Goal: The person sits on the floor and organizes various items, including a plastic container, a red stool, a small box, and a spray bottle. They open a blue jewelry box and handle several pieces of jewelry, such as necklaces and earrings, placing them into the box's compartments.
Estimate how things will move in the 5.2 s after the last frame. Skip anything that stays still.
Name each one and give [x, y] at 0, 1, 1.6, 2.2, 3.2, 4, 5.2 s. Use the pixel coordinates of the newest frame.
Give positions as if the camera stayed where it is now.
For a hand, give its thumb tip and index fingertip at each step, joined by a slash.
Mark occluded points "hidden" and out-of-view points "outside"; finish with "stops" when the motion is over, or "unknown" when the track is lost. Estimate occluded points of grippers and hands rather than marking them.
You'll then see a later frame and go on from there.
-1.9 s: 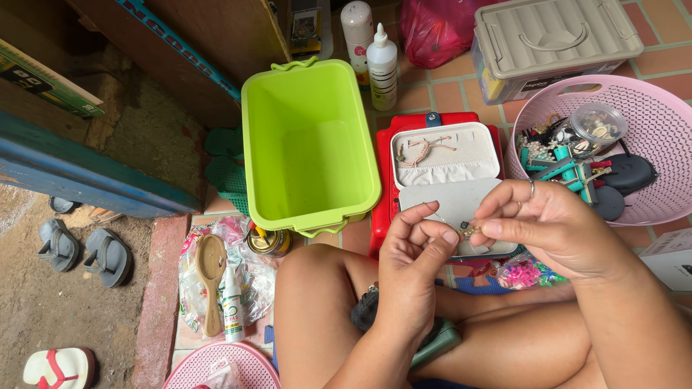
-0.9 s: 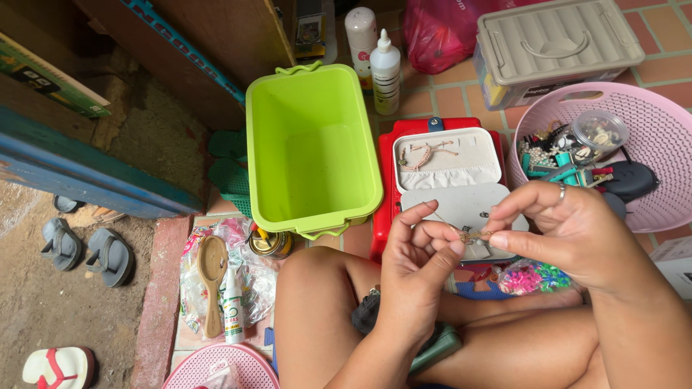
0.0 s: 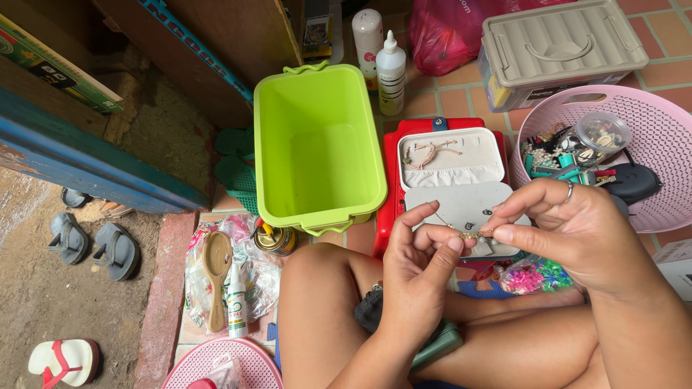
small gold ring: [471, 234] [444, 237] [440, 240] hidden hidden hidden hidden
left hand: [457, 242]/[438, 208] [441, 246]/[437, 238] [420, 245]/[433, 227] [329, 283]/[324, 271] [332, 269]/[328, 257] [453, 281]/[454, 262] [221, 290]/[222, 293]
right hand: [508, 233]/[502, 215] [447, 223]/[416, 232] [447, 214]/[426, 223] [401, 260]/[380, 260] [392, 263]/[372, 276] [512, 253]/[507, 246] [425, 289]/[416, 284]

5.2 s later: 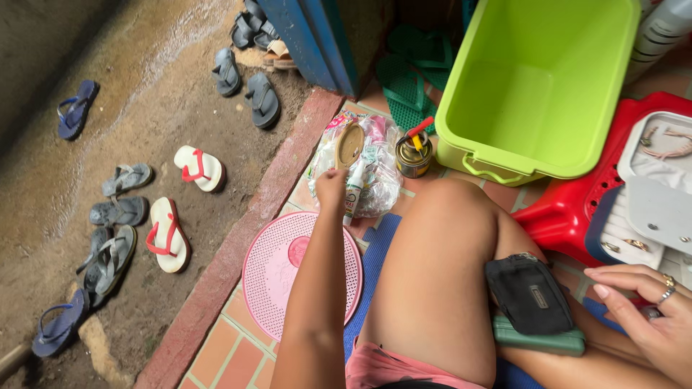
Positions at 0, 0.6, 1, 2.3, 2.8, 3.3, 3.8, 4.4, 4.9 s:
wooden hairbrush: [346, 153] [336, 144] [340, 146] [382, 171] [379, 177] [394, 164] [394, 167] stops
small white and green spray bottle: [355, 188] [355, 188] [355, 188] [355, 188] [355, 188] [336, 213] hidden hidden hidden
left hand: [347, 169]/[344, 172] [351, 169]/[339, 174] [337, 159]/[336, 159] [335, 146]/[349, 144] [317, 127]/[335, 120] [366, 168]/[360, 165] [351, 154]/[351, 156] [356, 131]/[360, 126] [363, 139]/[362, 131]
right hand: [602, 289]/[592, 278] [543, 255]/[537, 245] [491, 255]/[487, 249] [381, 189]/[377, 173] [381, 193]/[376, 177] [388, 181]/[387, 166] [390, 183]/[388, 168] [390, 189]/[386, 173] [392, 190]/[388, 174]

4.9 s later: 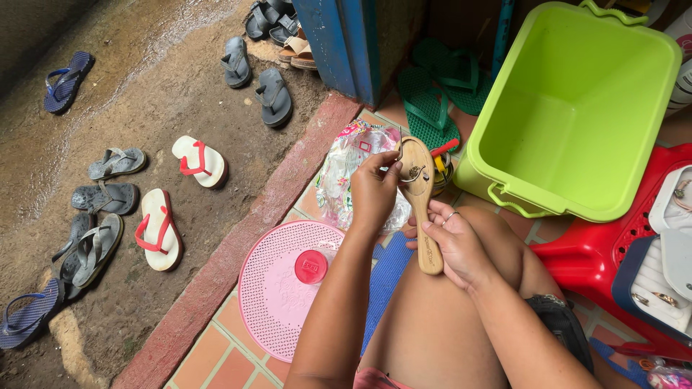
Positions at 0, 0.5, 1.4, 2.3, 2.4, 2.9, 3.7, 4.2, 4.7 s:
wooden hairbrush: [421, 200] [420, 201] [421, 199] [423, 192] [424, 190] [428, 191] [426, 196] [417, 201] [400, 215]
small white and green spray bottle: hidden hidden hidden [371, 278] [363, 286] [334, 296] stops
printed clear plastic bag: [353, 171] [353, 171] [353, 171] [353, 171] [353, 171] [353, 171] [348, 169] [337, 164] [338, 165]
left hand: [399, 163]/[397, 154] [401, 165]/[397, 157] [388, 166]/[389, 162] [372, 294]/[362, 280] [362, 302]/[353, 291] [373, 280]/[371, 266] [365, 179]/[367, 177] [343, 173]/[343, 173] [356, 180]/[353, 154]
right hand: [424, 222]/[418, 202] [425, 223]/[418, 201] [426, 222]/[422, 202] [426, 221]/[422, 201] [426, 219]/[422, 199] [432, 221]/[427, 198] [430, 218]/[426, 198] [425, 226]/[418, 206] [412, 233]/[402, 215]

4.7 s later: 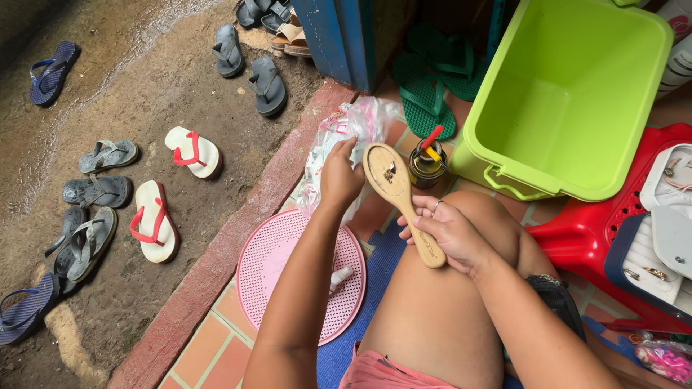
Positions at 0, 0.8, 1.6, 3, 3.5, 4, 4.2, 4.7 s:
wooden hairbrush: [402, 201] [395, 223] [396, 171] [377, 138] stops
printed clear plastic bag: [341, 151] [347, 178] [386, 188] [340, 159] [344, 149] stops
blue jewelry box with white earring flap: [656, 236] [656, 236] [656, 236] [656, 236] [656, 236] outside outside outside
left hand: [358, 167]/[355, 140] [359, 187]/[369, 160] [377, 196]/[388, 149] [374, 146]/[378, 121] [676, 232]/outside outside outside outside
right hand: [415, 217]/[404, 200] [404, 228]/[394, 215] [396, 169]/[408, 154] [597, 264]/[597, 252] outside outside outside outside

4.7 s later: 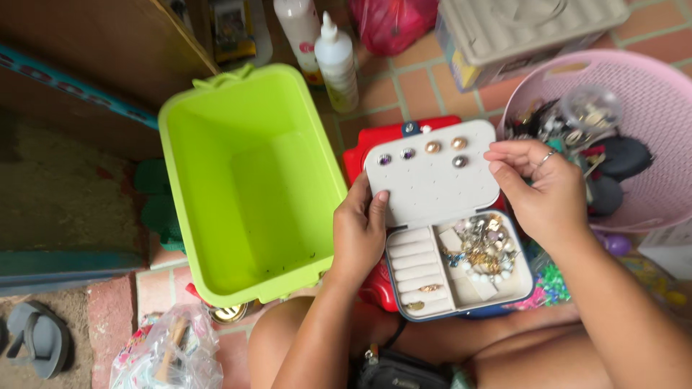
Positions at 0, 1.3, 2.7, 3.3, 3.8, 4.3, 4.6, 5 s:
blue jewelry box with white earring flap: [446, 219] [429, 221] [432, 219] [441, 222] [439, 223] [439, 226] [441, 227] [445, 230]
tangled gold and white bead jewelry: [484, 254] [484, 254] [484, 254] [484, 254] [484, 254] [470, 262] [482, 259] [487, 252]
left hand: [383, 190]/[376, 166] [409, 243]/[389, 230] [393, 222]/[377, 208] [381, 213]/[374, 195] [377, 214]/[375, 201] [377, 215]/[373, 206] [378, 214]/[374, 205] [385, 221]/[381, 207]
right hand: [493, 165]/[494, 150] [429, 235]/[438, 225] [447, 223]/[452, 177] [519, 235]/[504, 221] [483, 262]/[477, 253] [467, 266]/[479, 260] [498, 250]/[499, 247] [538, 234]/[513, 228]

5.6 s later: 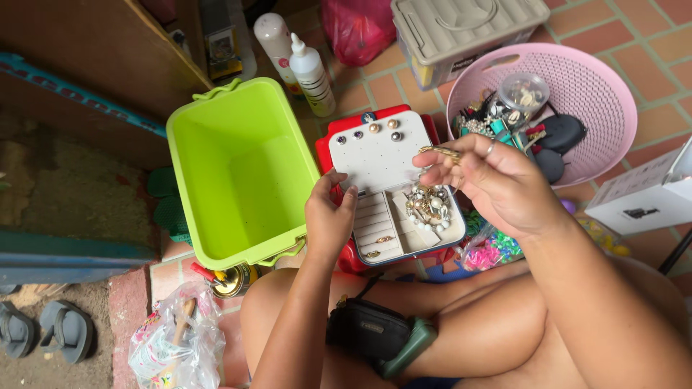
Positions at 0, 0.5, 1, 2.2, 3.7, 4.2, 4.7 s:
tangled gold and white bead jewelry: [431, 192] [434, 194] [436, 190] [415, 193] [388, 167] stops
left hand: [354, 188]/[342, 177] [437, 206]/[430, 187] [416, 181]/[421, 171] [370, 187]/[374, 180] [415, 238]/[413, 225] stops
right hand: [467, 159]/[443, 155] [485, 155]/[453, 154] [483, 156]/[470, 160] [425, 175]/[418, 169] [443, 210]/[442, 206] [447, 224]/[437, 214] [441, 222]/[439, 213]

